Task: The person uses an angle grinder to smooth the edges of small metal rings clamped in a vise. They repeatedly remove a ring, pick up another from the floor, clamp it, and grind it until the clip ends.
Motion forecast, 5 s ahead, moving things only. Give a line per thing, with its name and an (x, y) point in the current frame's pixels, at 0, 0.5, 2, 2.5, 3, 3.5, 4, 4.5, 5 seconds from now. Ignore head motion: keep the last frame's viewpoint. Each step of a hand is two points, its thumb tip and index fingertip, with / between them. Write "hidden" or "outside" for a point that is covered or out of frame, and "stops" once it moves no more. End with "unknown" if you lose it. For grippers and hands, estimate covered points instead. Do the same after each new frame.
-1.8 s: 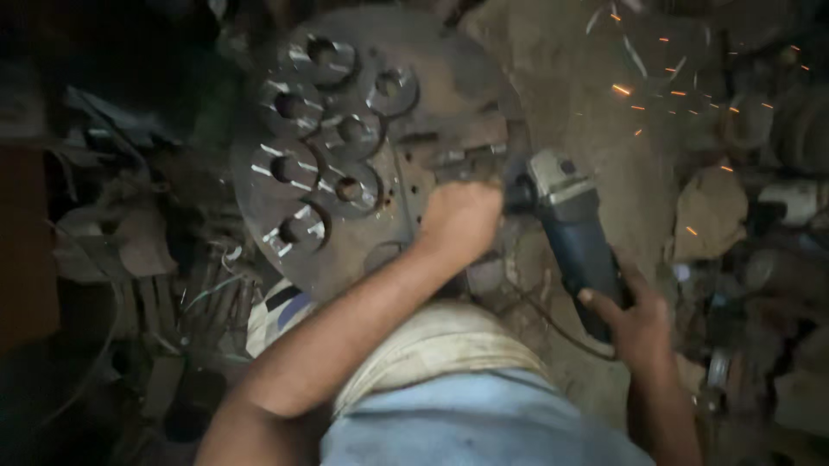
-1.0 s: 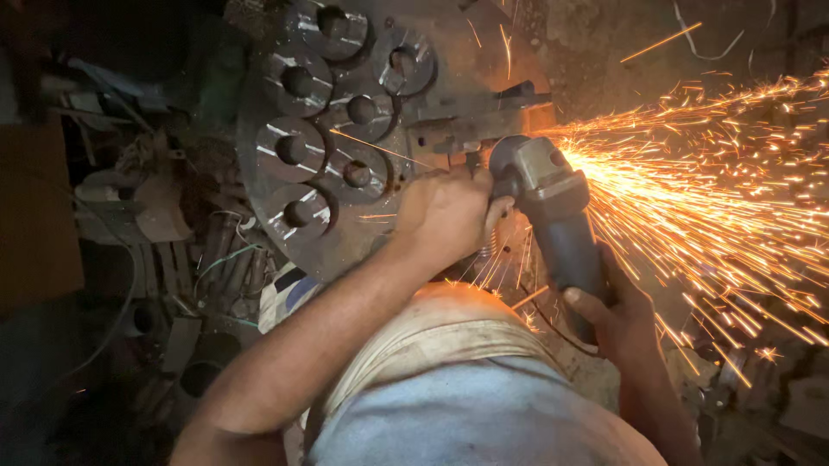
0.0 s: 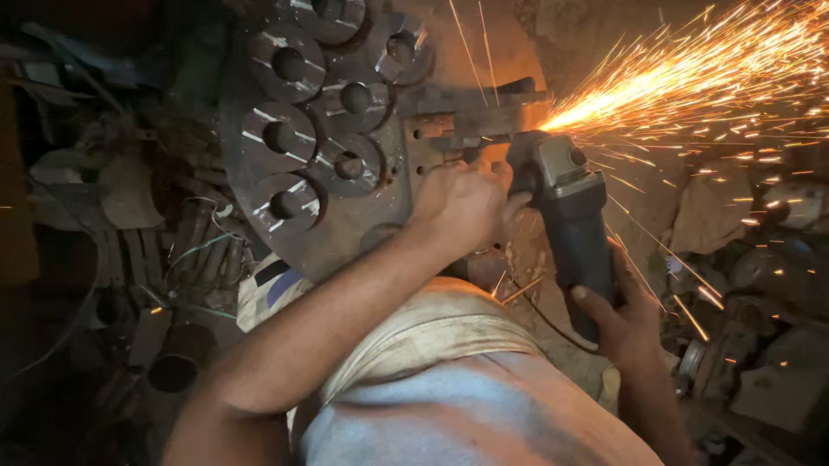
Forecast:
angle grinder: (574, 229) (570, 234) (592, 225) (598, 215) (588, 214) (585, 218) (570, 226) (582, 223) (559, 225)
left hand: (519, 205)/(486, 193) (521, 206)/(494, 172) (529, 201)/(494, 189) (544, 189)/(511, 186) (532, 187)/(502, 163) (531, 193)/(498, 180) (519, 196)/(486, 182) (523, 200)/(493, 185) (501, 204)/(470, 191)
right hand: (576, 292)/(599, 241) (574, 300)/(605, 250) (604, 292)/(625, 235) (605, 280)/(636, 227) (594, 276)/(621, 226) (595, 278)/(620, 225) (579, 281)/(592, 228) (582, 281)/(620, 234) (567, 287)/(595, 239)

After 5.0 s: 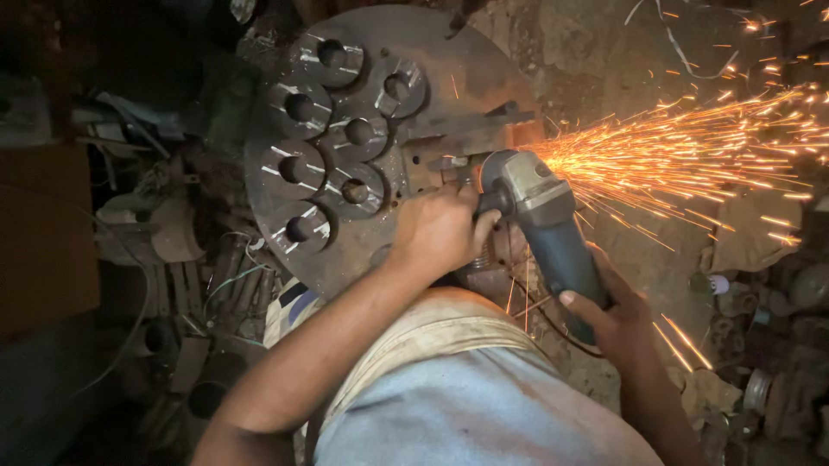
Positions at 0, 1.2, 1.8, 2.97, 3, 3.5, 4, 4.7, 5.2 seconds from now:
angle grinder: (553, 237) (573, 230) (556, 233) (571, 231) (569, 230) (572, 231) (576, 226) (558, 224) (535, 227)
left hand: (494, 219)/(466, 210) (513, 215)/(486, 203) (495, 223)/(469, 216) (510, 216)/(485, 198) (508, 214)/(483, 193) (509, 212)/(485, 184) (512, 217)/(488, 213) (497, 216)/(470, 205) (468, 229)/(437, 227)
right hand: (569, 298)/(595, 251) (585, 289)/(611, 236) (582, 297)/(606, 243) (585, 295)/(612, 247) (584, 294)/(612, 246) (589, 295)/(614, 245) (600, 297)/(625, 243) (584, 289)/(606, 238) (569, 285)/(583, 231)

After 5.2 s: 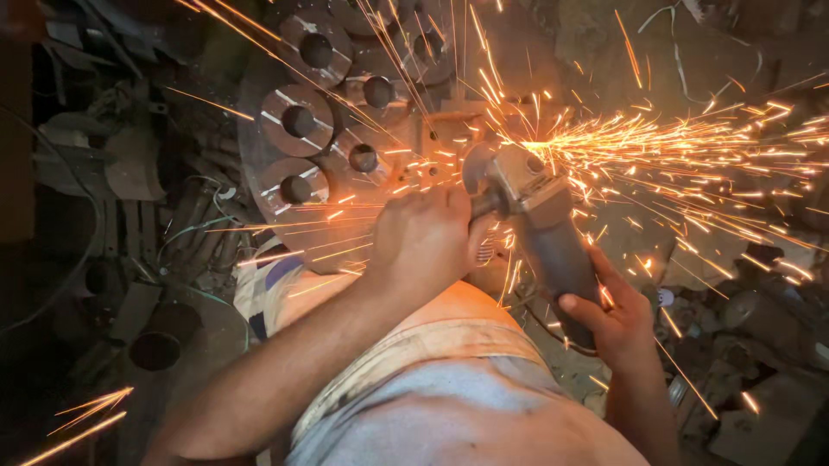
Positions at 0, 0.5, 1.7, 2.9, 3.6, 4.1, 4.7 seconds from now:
angle grinder: (549, 236) (568, 232) (564, 228) (547, 307) (711, 382) (665, 126) (485, 7)
left hand: (486, 225)/(455, 216) (507, 230)/(474, 219) (509, 219)/(481, 203) (453, 284)/(425, 279) (426, 333)/(387, 307) (325, 391)/(303, 393) (418, 409)/(400, 414)
right hand: (565, 298)/(587, 247) (582, 303)/(617, 254) (586, 287)/(609, 238) (567, 347)/(559, 285) (707, 395)/(633, 329) (640, 178)/(685, 108) (496, 41)/outside

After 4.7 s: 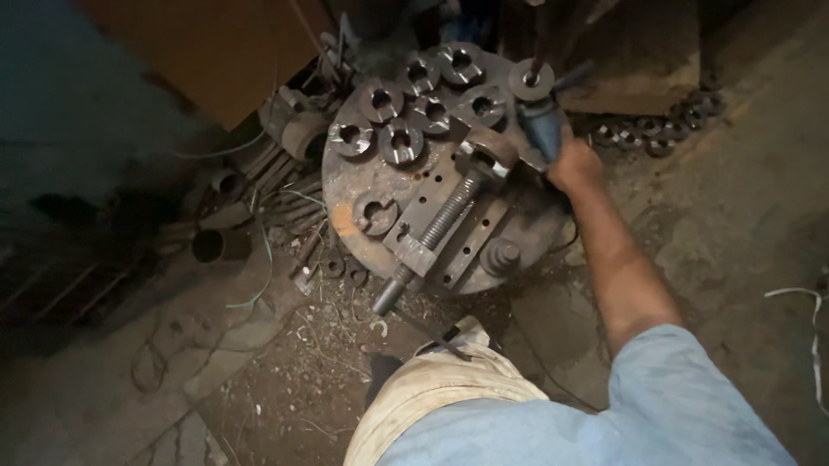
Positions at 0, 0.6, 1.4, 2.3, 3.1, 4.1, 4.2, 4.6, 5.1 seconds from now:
metal ring with two lugs: (490, 150) (490, 150) (490, 150) (490, 150) (490, 150) (441, 243) (440, 252) (442, 266) (476, 229)
vise handle rod: (429, 334) (429, 334) (435, 332) (461, 324) hidden hidden hidden hidden hidden
threaded vise screw: (434, 237) (434, 237) (419, 232) (385, 235) (390, 251) stops
left hand: (315, 417)/(300, 415) (361, 344)/(335, 328) (432, 287)/(429, 276) (463, 280)/(462, 277) (308, 326)/(320, 325) (381, 288)/(400, 273) (390, 287)/(404, 267) (422, 301)/(411, 281) (432, 294)/(415, 284)
right hand: (550, 156)/(565, 112) (517, 288)/(522, 275) (461, 338)/(473, 361) (518, 353)/(537, 340) (529, 175)/(552, 149) (466, 227)/(456, 223) (465, 236)/(455, 233) (472, 242)/(448, 240) (469, 251)/(453, 202)

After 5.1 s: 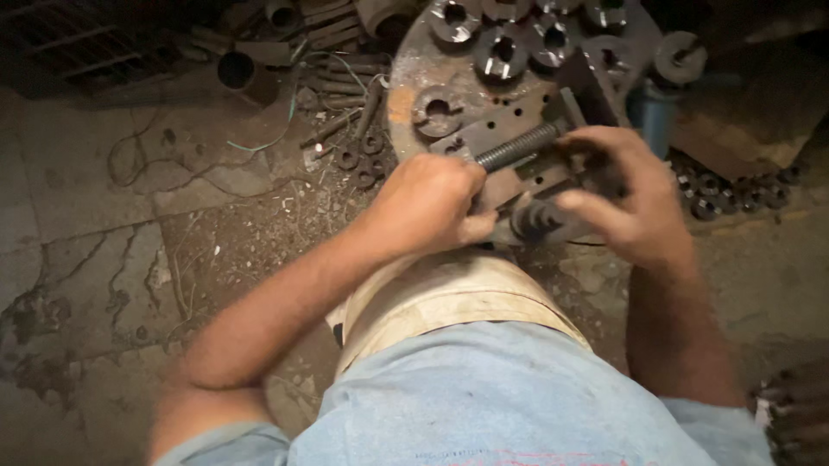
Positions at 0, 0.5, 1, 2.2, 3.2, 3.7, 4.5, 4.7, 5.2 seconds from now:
metal ring with two lugs: (576, 175) (528, 172) (620, 101) (614, 112) stops
vise handle rod: hidden hidden hidden (427, 247) (478, 232) (459, 238) (455, 267) (438, 267) (410, 273)
threaded vise screw: (505, 153) (505, 153) (505, 153) (505, 153) (439, 162) (483, 166) (500, 170) (505, 176) (484, 191)
left hand: (484, 219)/(470, 201) (517, 183)/(494, 157) (357, 198)/(348, 180) (404, 175)/(425, 191) (440, 239)/(445, 219) (500, 321)/(526, 308) (460, 318)/(468, 311) (439, 311)/(442, 297) (431, 322)/(435, 314)
right hand: (555, 193)/(566, 135) (527, 196)/(545, 170) (615, 117)/(642, 105) (677, 150)/(679, 148) (483, 270)/(502, 225) (447, 254)/(503, 220) (466, 323)/(477, 324) (453, 345)/(459, 343) (434, 325)/(438, 314)

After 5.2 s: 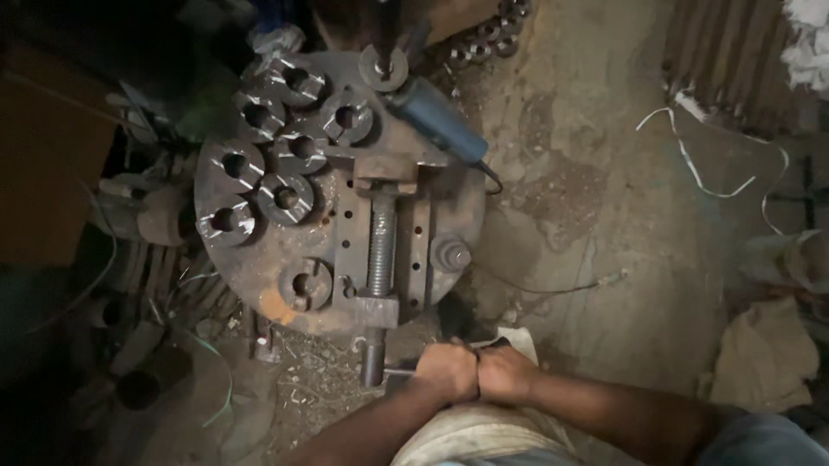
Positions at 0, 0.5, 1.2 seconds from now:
vise handle rod: (414, 373) (424, 357) (440, 316)
threaded vise screw: (380, 278) (389, 268) (384, 228)
left hand: (467, 382)/(462, 369) (463, 342)/(451, 335) outside
right hand: (472, 381)/(463, 367) (448, 362)/(438, 342) (510, 403)/(532, 376)

